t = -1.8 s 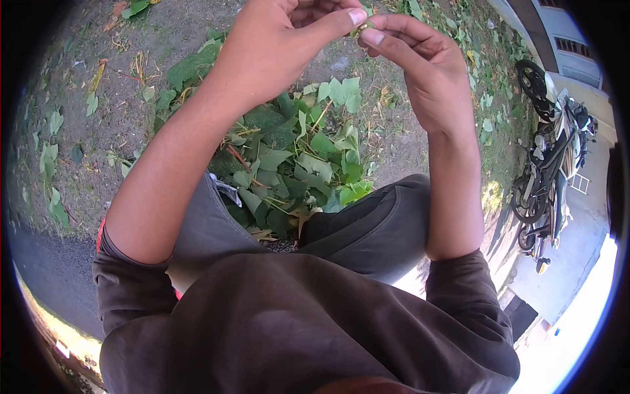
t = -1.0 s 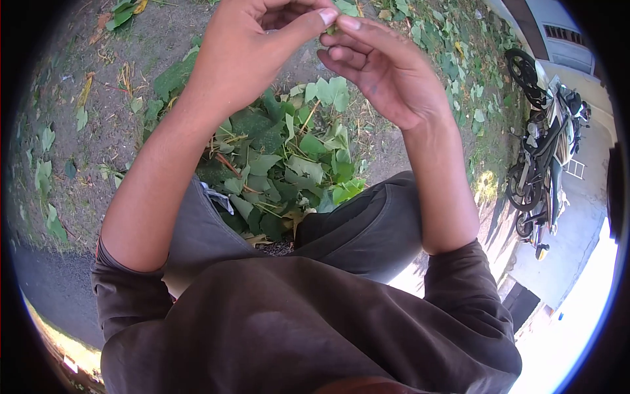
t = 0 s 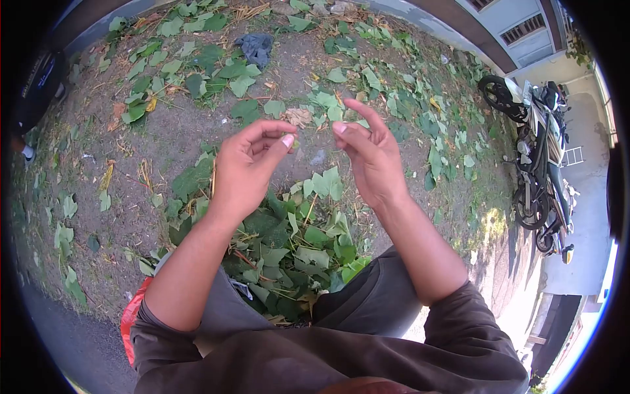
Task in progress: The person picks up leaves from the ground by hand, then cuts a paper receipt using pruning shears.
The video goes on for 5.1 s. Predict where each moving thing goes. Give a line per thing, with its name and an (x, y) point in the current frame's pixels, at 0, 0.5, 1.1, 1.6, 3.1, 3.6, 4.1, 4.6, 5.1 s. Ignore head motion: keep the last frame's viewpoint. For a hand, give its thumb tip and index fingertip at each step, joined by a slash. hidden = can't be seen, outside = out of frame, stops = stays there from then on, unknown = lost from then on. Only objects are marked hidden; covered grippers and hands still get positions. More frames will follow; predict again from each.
small green fruit: (293, 145) (299, 155) (300, 150) (300, 152) hidden (292, 131) (305, 145) (309, 149) (311, 157)
left hand: (286, 139)/(290, 129) (291, 150)/(288, 134) (291, 151)/(296, 138) (288, 150)/(291, 139) (257, 136)/(278, 116) (282, 135)/(285, 116) (292, 143)/(291, 128) (297, 148)/(293, 132) (298, 154)/(299, 142)
right hand: (345, 126)/(345, 107) (307, 164)/(307, 141) (314, 156)/(310, 143) (316, 157)/(309, 147) (295, 173)/(289, 130) (312, 158)/(301, 120) (320, 153)/(319, 134) (323, 150)/(318, 139) (323, 156)/(315, 147)

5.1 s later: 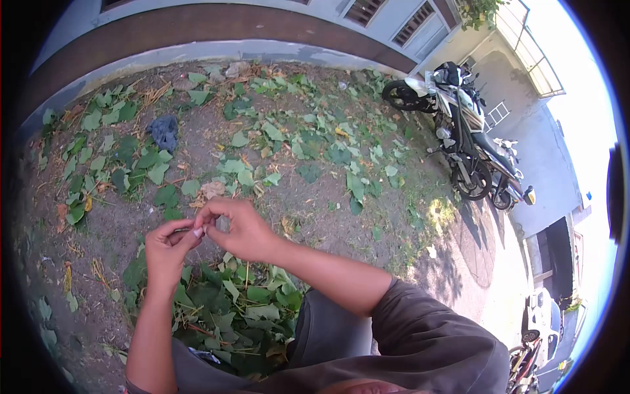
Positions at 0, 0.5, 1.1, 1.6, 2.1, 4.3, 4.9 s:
white paper receipt: (205, 356) (205, 356) (205, 356) (205, 356) (205, 356) (205, 356) (208, 337)
pile of green leaves: (236, 310) (236, 310) (236, 310) (236, 310) (236, 310) (236, 310) (237, 337)
left hand: (196, 231)/(195, 220) (181, 215)/(181, 205) (185, 220)/(184, 210) (178, 231)/(179, 224) (202, 235)/(196, 223) unknown
right hand: (209, 228)/(200, 223) (206, 229)/(188, 198) (200, 223)/(197, 213) (207, 230)/(205, 227) (230, 249)/(225, 242) unknown

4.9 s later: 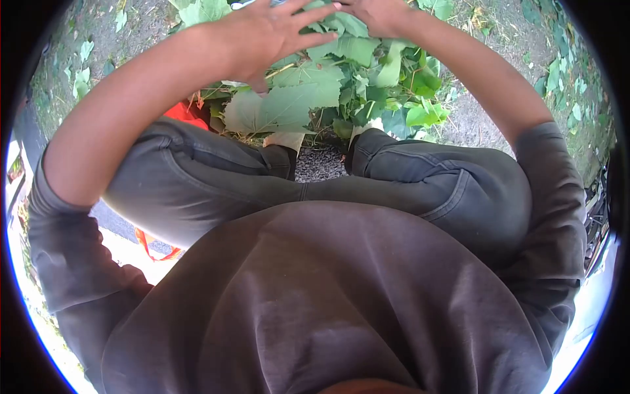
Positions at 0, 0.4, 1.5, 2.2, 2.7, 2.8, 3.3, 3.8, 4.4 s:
white paper receipt: (279, 55) (291, 45) (290, 20) (288, 13) outside outside outside outside outside
black and orange pruning shears: hidden hidden (346, 95) (448, 43) (444, 39) (463, 30) (437, 6) (377, 14) (404, 15)
pile of green leaves: (325, 69) (336, 65) (313, 35) (319, 33) stops
left hand: (288, 66)/(342, 31) (255, 81)/(301, 71) (272, 52)/(293, 51) outside outside outside outside outside outside
right hand: (358, 22)/(335, 3) (358, 33)/(350, 17) (348, 103)/(358, 97) (454, 66)/(463, 63) (456, 53)/(460, 35) (475, 48)/(481, 28) (456, 45)/(441, 10) (408, 49)/(368, 22) (427, 51)/(408, 18)

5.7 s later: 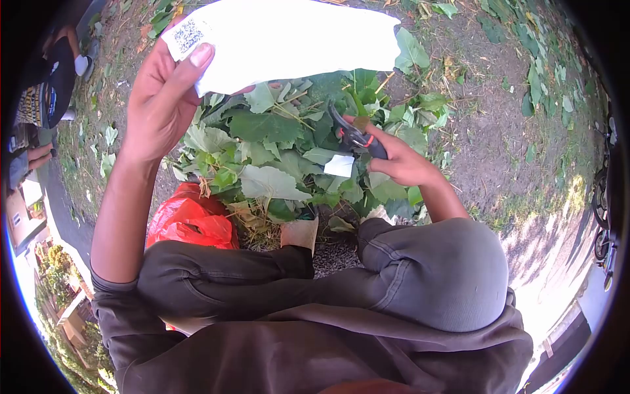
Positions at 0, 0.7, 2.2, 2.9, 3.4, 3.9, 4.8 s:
white paper receipt: (290, 41) (345, 66) (295, 98) (270, 133) (274, 121) (280, 121) hidden
black and orange pruning shears: (354, 136) (369, 119) (353, 131) (341, 136) (357, 126) (347, 126) (340, 186)
left hand: (191, 50)/(205, 15) (271, 88)/(272, 46) (274, 89)/(273, 74) (247, 121)/(237, 107) (266, 107)/(256, 97) (268, 108)/(259, 98) unknown
right hand: (372, 167)/(350, 125) (363, 152)/(353, 99) (347, 151)/(342, 127) (339, 159)/(326, 132) (343, 140)/(336, 125) (333, 144)/(333, 126) (353, 206)/(328, 199)

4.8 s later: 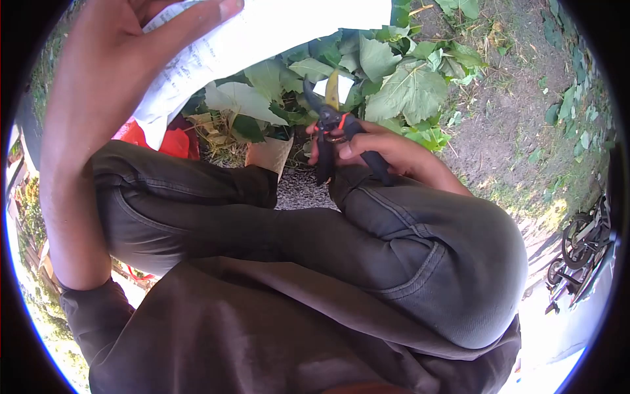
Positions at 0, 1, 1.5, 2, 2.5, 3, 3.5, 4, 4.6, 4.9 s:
white paper receipt: hidden (239, 40) (226, 49) (217, 54) (220, 48) (227, 44) (243, 34) (250, 30) (255, 26) (241, 7)
black and orange pruning shears: (331, 120) (339, 68) (333, 72) (320, 79) (312, 86) (312, 82) (315, 78) (320, 70) (317, 68) (301, 79)
right hand: (342, 153)/(310, 132) (328, 111)/(312, 58) (326, 115)/(305, 59) (316, 121)/(294, 71) (304, 126)/(283, 77) (302, 114)/(286, 68) (303, 112)/(289, 70) (301, 108)/(293, 66) (301, 101)/(294, 65) (294, 113)/(280, 66)

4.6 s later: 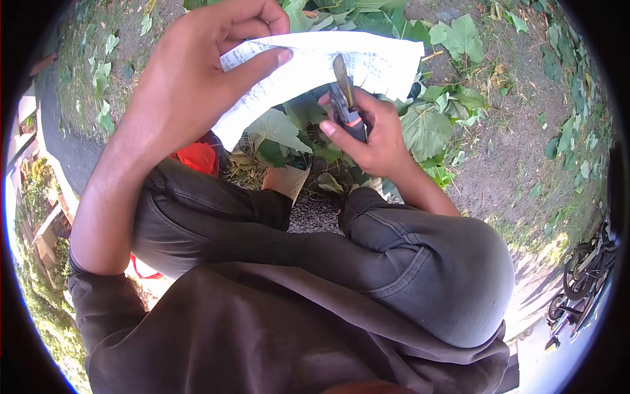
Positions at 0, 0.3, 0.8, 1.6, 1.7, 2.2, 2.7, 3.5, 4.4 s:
white paper receipt: (313, 65) (305, 49) (306, 60) (312, 60) (312, 53) (323, 41) (315, 55) (318, 60) (322, 51)
black and orange pruning shears: (345, 104) (333, 113) (339, 101) stops
left hand: (286, 57)/(281, 37) (284, 46)/(275, 27) (290, 59)/(282, 41) (294, 58)/(288, 39) (294, 56)/(291, 34) (297, 52)/(297, 34) (292, 62)/(294, 33) (291, 68)/(288, 45) (287, 68)/(285, 42)
right hand: (330, 131)/(327, 100) (325, 139)/(317, 100) (328, 130)/(324, 100) (326, 130)/(322, 100) (325, 128)/(322, 95) (325, 132)/(318, 87) (319, 125)/(320, 101) (320, 126)/(318, 96) (318, 128)/(314, 94)

